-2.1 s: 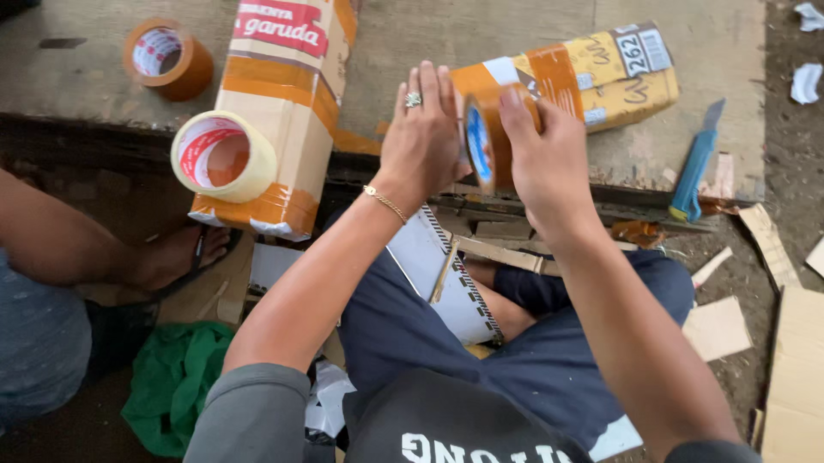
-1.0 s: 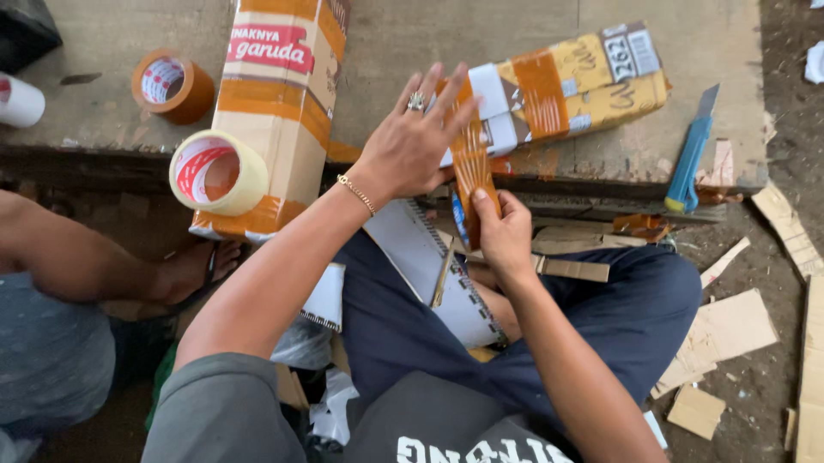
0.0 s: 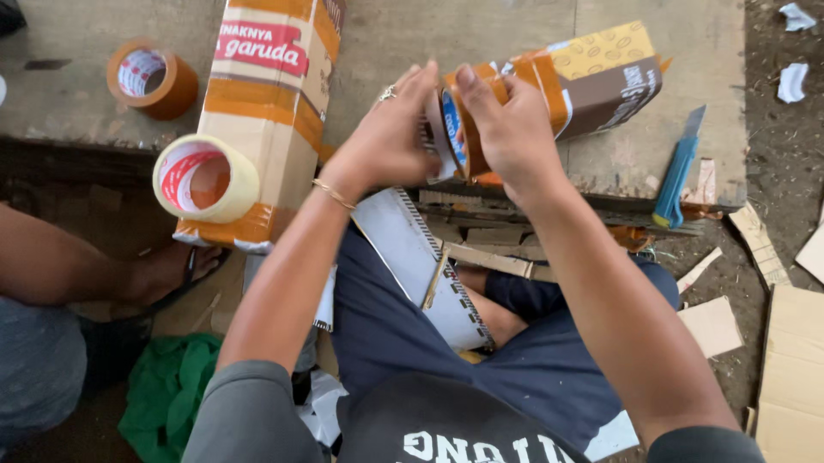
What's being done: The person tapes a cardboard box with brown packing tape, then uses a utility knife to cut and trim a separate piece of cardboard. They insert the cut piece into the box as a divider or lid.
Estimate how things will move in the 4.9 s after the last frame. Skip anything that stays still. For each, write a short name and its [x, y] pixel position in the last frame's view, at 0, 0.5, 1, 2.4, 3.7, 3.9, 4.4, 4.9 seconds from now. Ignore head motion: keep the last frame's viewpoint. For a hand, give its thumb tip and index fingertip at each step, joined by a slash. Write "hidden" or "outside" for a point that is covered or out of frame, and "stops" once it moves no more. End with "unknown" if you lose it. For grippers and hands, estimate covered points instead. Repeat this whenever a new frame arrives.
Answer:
small yellow and brown cardboard box: [547, 94] [546, 99] [548, 103] [538, 66] [552, 134] [563, 143] [551, 98] [558, 87]
brown tape roll with blue core: [466, 131] [480, 184] [480, 233] [462, 116] [476, 236] [497, 243] [503, 173] [496, 140]
left hand: [431, 162]/[426, 69] [443, 152]/[426, 76] [456, 156]/[431, 80] [456, 175]/[394, 63] [455, 193]/[432, 131] [463, 203]/[434, 155] [457, 139]/[409, 108] [470, 175]/[431, 66]
right hand: [466, 69]/[462, 95] [500, 145]/[492, 178] [492, 208]/[481, 223] [475, 54]/[470, 84] [487, 211]/[476, 233] [507, 216]/[499, 235] [512, 124]/[495, 137] [521, 94]/[508, 132]

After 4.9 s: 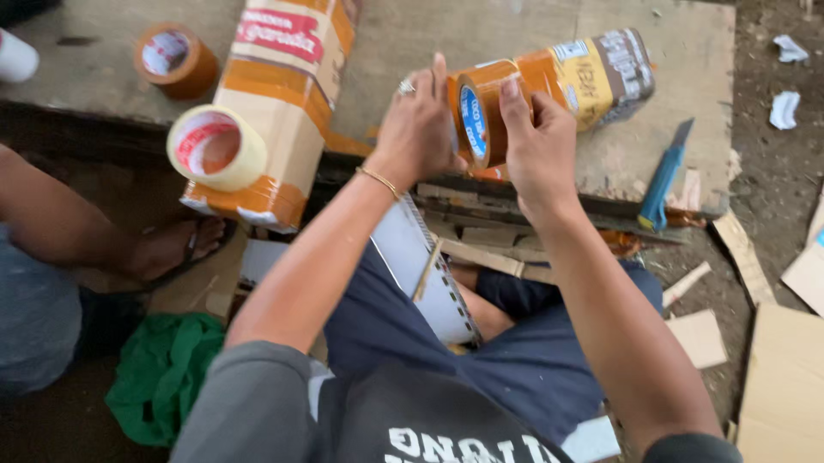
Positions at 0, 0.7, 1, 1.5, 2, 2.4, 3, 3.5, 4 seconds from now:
small yellow and brown cardboard box: [551, 85] [543, 108] [536, 112] [536, 112] [536, 112] [536, 112] [536, 112] [549, 103] [526, 109]
brown tape roll with blue core: [487, 120] [472, 206] [479, 216] [485, 224] [483, 225] [475, 241] [459, 256] [387, 158] [380, 100]
blue utility knife: [667, 176] [667, 176] [667, 176] [684, 164] [598, 146] [580, 160] [700, 169] stops
left hand: [464, 160]/[433, 53] [464, 147]/[430, 46] [484, 193]/[453, 176] [486, 199]/[494, 187] [476, 197]/[488, 192] [479, 203]/[485, 210] [473, 218]/[467, 236] [382, 127]/[376, 137] [419, 85]/[383, 25]
right hand: [510, 76]/[499, 114] [479, 179]/[472, 193] [514, 196]/[521, 190] [674, 194]/[696, 176] [642, 159]/[595, 151] [624, 192]/[588, 162] [512, 141]/[534, 60] [463, 167]/[458, 87] [559, 161]/[536, 58]

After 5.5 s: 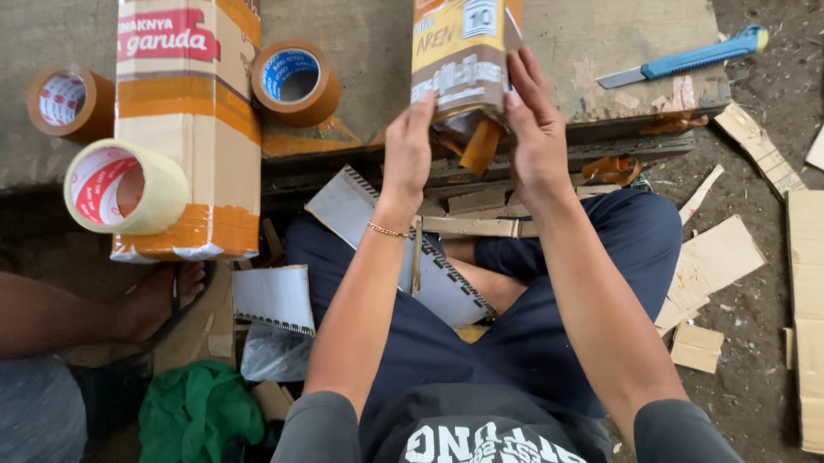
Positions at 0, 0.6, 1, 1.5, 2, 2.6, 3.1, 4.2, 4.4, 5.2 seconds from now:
small yellow and brown cardboard box: [463, 45] [472, 21] [472, 21] [472, 21] [472, 21] [472, 21] [472, 21] outside stops
left hand: [427, 97]/[447, 104] [444, 165]/[444, 158] [447, 174]/[448, 147] [455, 183]/[461, 167] [443, 212]/[451, 184] [463, 155]/[461, 163] [446, 153]/[461, 151] [508, 136]/[507, 44] [512, 126]/[524, 30] [502, 131]/[527, 11]
right hand: [513, 96]/[514, 58] [548, 120]/[539, 101] [500, 159]/[500, 146] [489, 163]/[487, 160] [509, 157]/[516, 140] [488, 153]/[514, 124] [482, 141]/[468, 111] [516, 93]/[506, 96] [522, 89]/[509, 87] [530, 81]/[526, 89]

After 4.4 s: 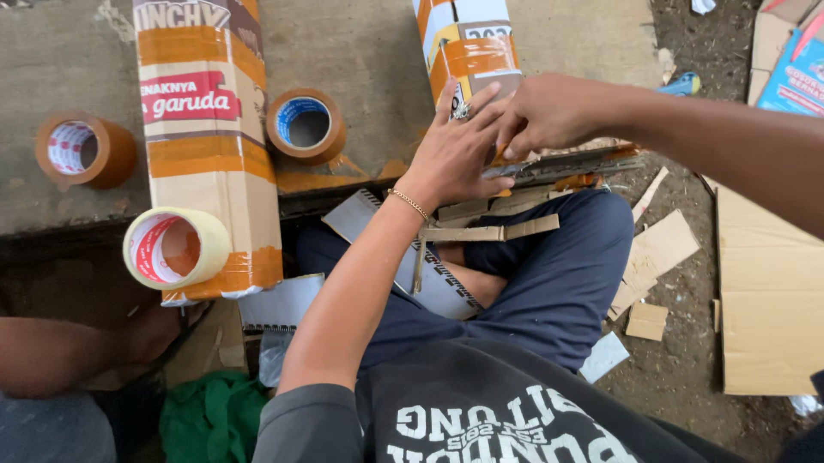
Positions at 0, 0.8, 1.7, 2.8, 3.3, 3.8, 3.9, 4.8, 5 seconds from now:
left hand: [509, 186]/[518, 115] [501, 188]/[521, 102] [503, 176]/[520, 111] [493, 152]/[444, 91] [496, 154]/[495, 119] [493, 151]/[494, 128] [494, 150]/[494, 129] [490, 148]/[438, 103] [491, 144]/[438, 101]
right hand: [517, 159]/[505, 153] [522, 151]/[518, 153] [551, 157]/[525, 152] [553, 173]/[549, 135] [511, 161]/[509, 141] [514, 153]/[518, 143] [516, 151]/[520, 143] [501, 145]/[505, 111] [501, 141]/[506, 115]

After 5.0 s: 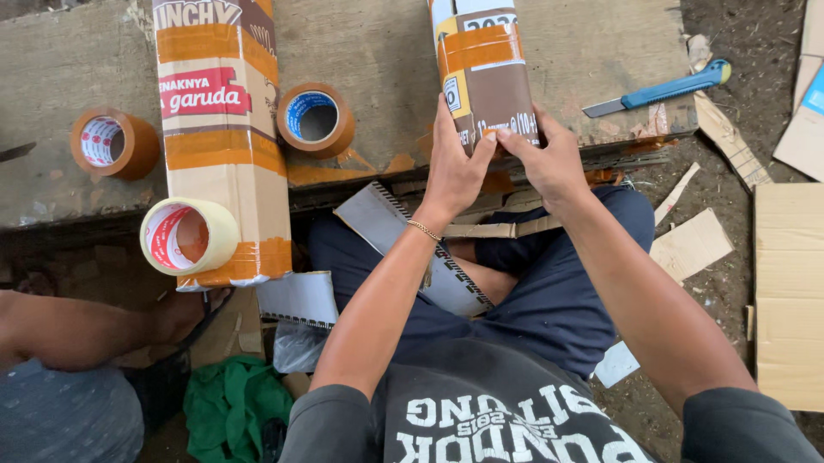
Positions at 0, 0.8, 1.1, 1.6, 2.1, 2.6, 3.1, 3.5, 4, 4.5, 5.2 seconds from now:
small yellow and brown cardboard box: [479, 54] [487, 59] [500, 71] [517, 33] [449, 42] [460, 48] [458, 52] [452, 48] [445, 46] stops
left hand: [492, 136]/[440, 93] [516, 89]/[446, 95] [454, 79]/[468, 126] [410, 94]/[397, 92] [419, 123]/[428, 93] [476, 132]/[509, 105] [475, 178]/[505, 104] [475, 144]/[502, 102] [473, 145]/[497, 101] [454, 116]/[483, 96] [451, 114]/[484, 93]
right hand: [502, 133]/[509, 107] [561, 94]/[529, 107] [557, 125]/[536, 126] [502, 99]/[571, 38] [463, 105]/[502, 48] [501, 168]/[492, 173] [507, 162]/[492, 177] [504, 185]/[495, 199] [502, 166]/[487, 155] [495, 142]/[489, 139] [514, 125]/[511, 134]

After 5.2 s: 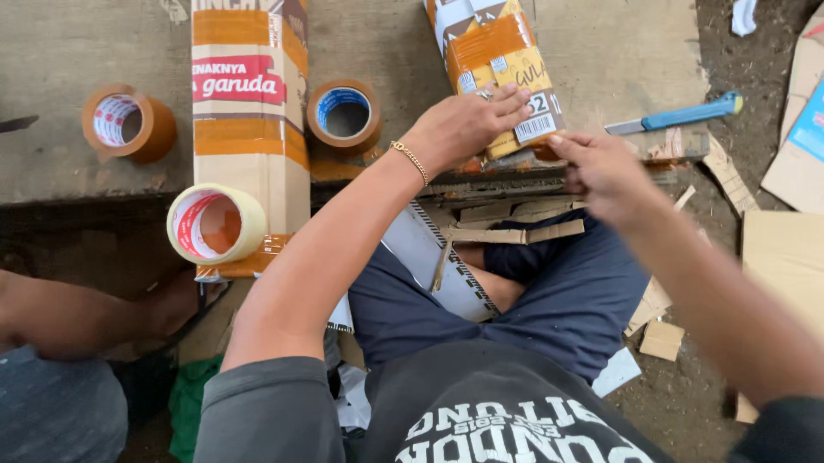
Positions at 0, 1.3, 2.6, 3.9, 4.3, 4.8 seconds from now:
small yellow and brown cardboard box: [492, 59] [498, 69] [509, 70] [502, 59] stops
left hand: [493, 122]/[529, 104] [537, 168]/[529, 118] [538, 154]/[534, 115] [522, 149]/[531, 112] [523, 134]/[530, 109] [518, 124]/[482, 87]
right hand: [552, 137]/[548, 146] [555, 140]/[555, 98] [564, 204]/[552, 184] [538, 146]/[549, 129] [537, 134]/[553, 82] [527, 104]/[551, 89]

